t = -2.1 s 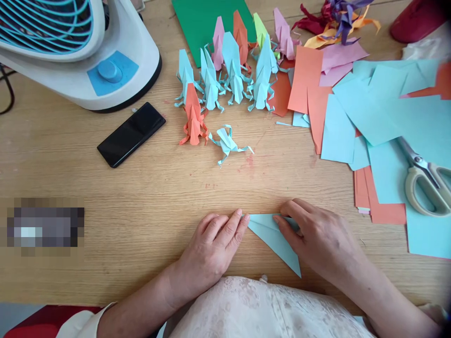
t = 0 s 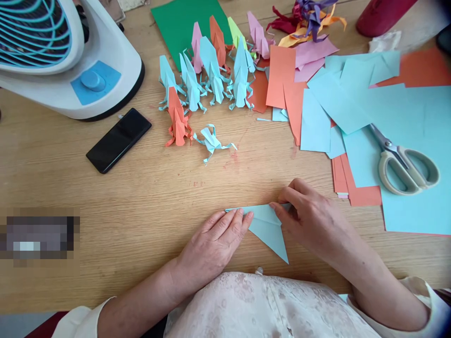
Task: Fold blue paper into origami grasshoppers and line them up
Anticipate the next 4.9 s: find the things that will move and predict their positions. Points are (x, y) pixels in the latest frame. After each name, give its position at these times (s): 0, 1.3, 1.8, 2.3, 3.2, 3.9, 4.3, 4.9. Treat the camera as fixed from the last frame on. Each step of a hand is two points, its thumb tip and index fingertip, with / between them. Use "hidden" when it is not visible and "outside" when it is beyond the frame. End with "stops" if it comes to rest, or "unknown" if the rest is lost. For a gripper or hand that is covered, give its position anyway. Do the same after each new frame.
folded light blue paper triangle: (266, 224) (266, 220) (266, 220) (266, 220) (270, 220) (271, 218) stops
left hand: (232, 236)/(249, 217) (251, 259)/(253, 219) (258, 268)/(260, 220) (258, 267)/(261, 221) (269, 270)/(269, 223) (272, 276)/(274, 222) (273, 276)/(277, 223) (274, 270)/(278, 223)
right hand: (276, 203)/(286, 212) (288, 235)/(272, 221) (289, 239)/(269, 222) (290, 237)/(273, 227) (292, 205)/(292, 210) (290, 199)/(297, 207) (306, 205)/(293, 199) (298, 239)/(281, 224)

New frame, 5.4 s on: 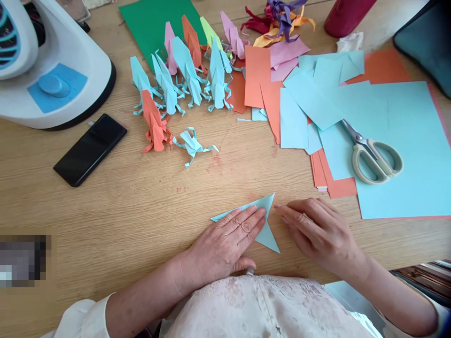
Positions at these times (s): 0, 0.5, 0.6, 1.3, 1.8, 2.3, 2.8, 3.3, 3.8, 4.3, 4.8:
folded light blue paper triangle: (257, 216) (258, 215) (258, 215) (248, 207) (249, 203) (245, 199) (246, 200) (247, 202) (247, 204) (254, 213) (249, 232)
left hand: (262, 279)/(266, 223) (263, 281)/(267, 222) (262, 280)/(266, 222) (261, 248)/(259, 228) (237, 237)/(253, 223) (240, 239)/(253, 224) (240, 238)/(249, 228) (241, 240)/(253, 229) (240, 240)/(256, 227) (250, 214)/(261, 194) (242, 217)/(238, 221)
right hand: (290, 220)/(277, 211) (290, 220)/(276, 208) (289, 207)/(276, 192) (289, 209)/(279, 207) (291, 229)/(273, 221) (280, 229)/(263, 223) (278, 233)/(256, 228) (296, 239)/(281, 235) (278, 244)/(268, 227) (307, 239)/(301, 232) (294, 236)/(285, 225)

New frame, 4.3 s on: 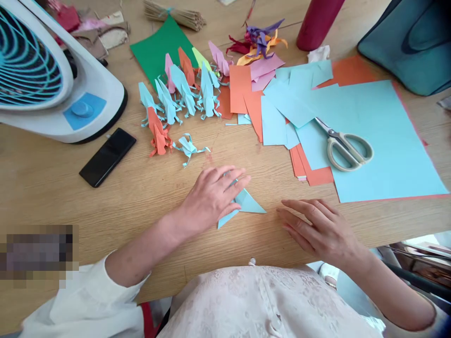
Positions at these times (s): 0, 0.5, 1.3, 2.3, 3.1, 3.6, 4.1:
folded light blue paper triangle: (241, 201) (237, 217) (263, 207) (266, 207) (273, 216) (274, 214) (279, 217)
left hand: (238, 203)/(246, 185) (231, 206)/(227, 208) (255, 211)/(234, 223) (252, 212)/(237, 226) (257, 218)/(239, 232) stops
right hand: (289, 222)/(281, 214) (274, 217)/(267, 209) (268, 208)/(263, 216) (273, 206)/(268, 221) (285, 199)/(260, 191) (271, 202)/(261, 207) (294, 191)/(268, 183)

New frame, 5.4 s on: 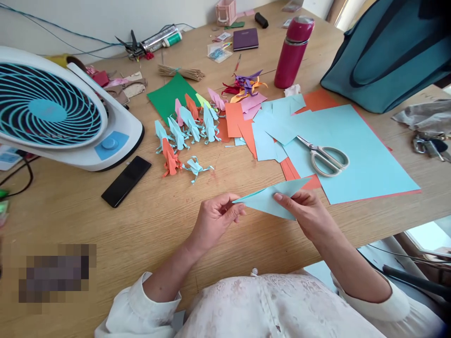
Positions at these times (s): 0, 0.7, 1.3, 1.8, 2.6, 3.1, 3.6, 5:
folded light blue paper triangle: (271, 199) (266, 203) (265, 204) (267, 205) (256, 210) (238, 209) (230, 219) (232, 216)
left hand: (246, 207)/(245, 208) (240, 199)/(240, 203) (236, 195)/(240, 195) (241, 198)/(241, 197) (244, 199)/(237, 204) (233, 190)/(228, 187) (233, 199)/(236, 197) (236, 222)/(235, 207)
right hand: (275, 195)/(274, 205) (264, 204)/(266, 206) (265, 204)/(267, 212) (264, 199)/(267, 205) (259, 203)/(264, 214) (258, 223)/(276, 232) (248, 234)/(236, 229) (250, 250)/(236, 241)

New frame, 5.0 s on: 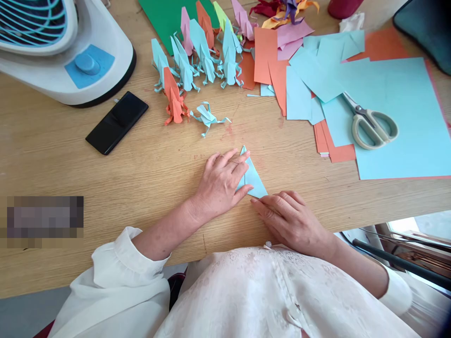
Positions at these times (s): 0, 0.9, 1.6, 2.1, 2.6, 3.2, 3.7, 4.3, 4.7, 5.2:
folded light blue paper triangle: (248, 178) (248, 180) (249, 180) (249, 179) (250, 179) (251, 186) (251, 173) (255, 210) (237, 190) (240, 193)
left hand: (252, 186)/(251, 170) (248, 191)/(252, 171) (247, 191)/(251, 171) (249, 196)/(256, 174) (249, 182)/(247, 165) (253, 155)/(247, 158) (251, 174)/(258, 180) (249, 191)/(256, 185) (228, 184)/(234, 183) (235, 198)/(237, 207)
right hand: (265, 215)/(251, 204) (279, 213)/(265, 205) (274, 213)/(266, 201) unknown

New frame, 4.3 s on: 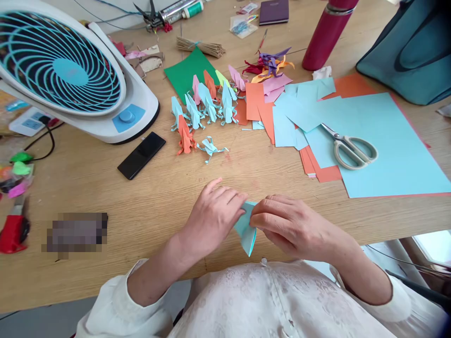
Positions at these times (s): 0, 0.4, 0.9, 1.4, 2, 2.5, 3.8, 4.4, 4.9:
folded light blue paper triangle: (246, 225) (234, 208) (237, 212) (242, 212) (246, 211) (251, 211) (256, 211) (259, 200) (273, 205)
left hand: (242, 209)/(247, 204) (226, 203)/(232, 202) (232, 215)/(235, 224) (240, 215)/(244, 213) (242, 220)/(246, 204) (248, 229)/(249, 207) (254, 235)/(255, 208) (251, 199)/(249, 199) (274, 200)/(261, 206)
right hand: (264, 224)/(252, 228) (266, 218)/(249, 211) (262, 214)/(245, 203) (265, 214)/(250, 206) (267, 225)/(250, 215) (268, 226)/(257, 213) (269, 207)/(272, 183) (277, 195)/(276, 191) (284, 195)/(273, 200)

